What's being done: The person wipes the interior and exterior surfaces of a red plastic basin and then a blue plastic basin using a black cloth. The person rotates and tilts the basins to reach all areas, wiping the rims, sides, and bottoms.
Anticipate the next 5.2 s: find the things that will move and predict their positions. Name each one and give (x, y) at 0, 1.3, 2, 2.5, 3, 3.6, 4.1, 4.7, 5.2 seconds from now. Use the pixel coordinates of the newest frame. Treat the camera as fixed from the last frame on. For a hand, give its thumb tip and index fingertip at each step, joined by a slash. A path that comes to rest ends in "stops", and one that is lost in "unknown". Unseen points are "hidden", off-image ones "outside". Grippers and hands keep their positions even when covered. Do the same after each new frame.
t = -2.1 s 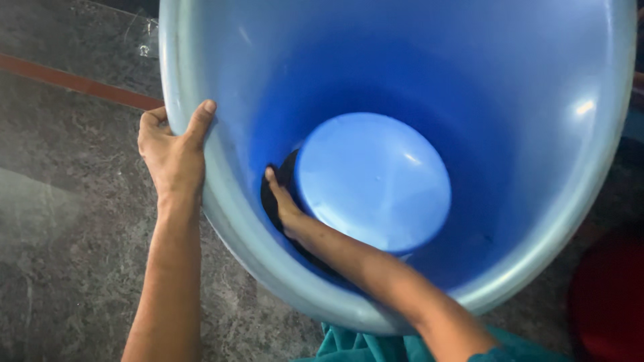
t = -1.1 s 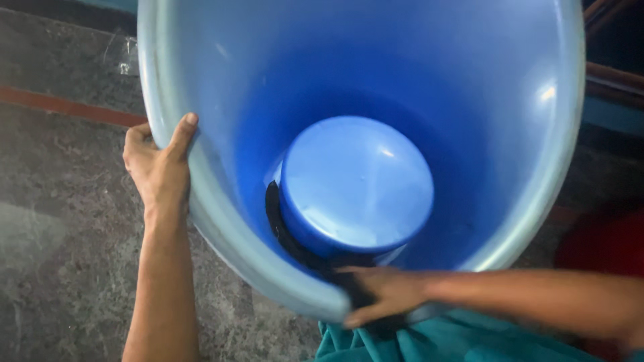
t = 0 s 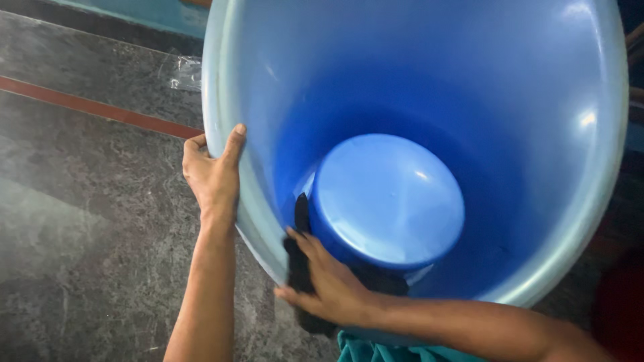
blue plastic basin: (408, 161) (401, 157) (405, 151) (396, 155) (382, 156) (370, 140) (304, 116) (310, 105) (301, 95)
black cloth: (307, 277) (441, 254) (422, 237) (437, 190) (472, 256) (468, 249) (517, 121) outside (557, 95)
left hand: (242, 127)/(215, 136) (253, 132)/(189, 109) (258, 137)/(203, 101) (257, 136)/(202, 100) (245, 132)/(195, 80) (237, 120)/(185, 65) (160, 145)/(87, 131) (329, 124)/(284, 84) (335, 133)/(294, 80)
right hand: (278, 296)/(294, 226) (440, 223)/(407, 200) (347, 148)/(351, 126) (406, 196)/(407, 168) (519, 225)/(485, 207) (507, 268)/(482, 262) (536, 130)/(528, 117) (633, 16)/(617, 5) (523, 31)/outside

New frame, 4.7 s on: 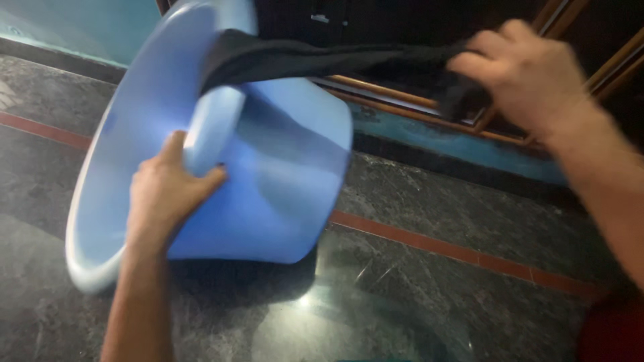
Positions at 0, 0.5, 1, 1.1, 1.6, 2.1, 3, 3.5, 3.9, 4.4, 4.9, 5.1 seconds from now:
blue plastic basin: (211, 156) (204, 148) (244, 174) (244, 170) (246, 175) (260, 179) (245, 166) (238, 200) (252, 191) (252, 178) (252, 172) (246, 174)
black cloth: (347, 62) (421, 139) (386, 198) (391, 204) (361, 184) (344, 110) (375, 154) (391, 176) (368, 209) (344, 196) (364, 213) (371, 204)
left hand: (224, 170)/(192, 141) (234, 177)/(203, 137) (309, 227)/(276, 178) (304, 228)/(273, 185) (309, 216)/(263, 160) (325, 223)/(276, 162) (279, 180)/(233, 163) (277, 189)/(241, 173) (247, 183)/(200, 122) (221, 122)/(185, 127) (231, 145)/(187, 126) (224, 151)/(180, 130)
right hand: (485, 72)/(470, 64) (385, 90)/(378, 51) (305, 191)/(299, 151) (346, 138)/(344, 111) (258, 279)/(261, 218) (332, 85)/(341, 76) (342, 174)/(338, 145) (338, 123)/(342, 100) (325, 188)/(311, 150) (224, 195)/(234, 148) (322, 114)/(348, 79) (336, 103)/(359, 78)

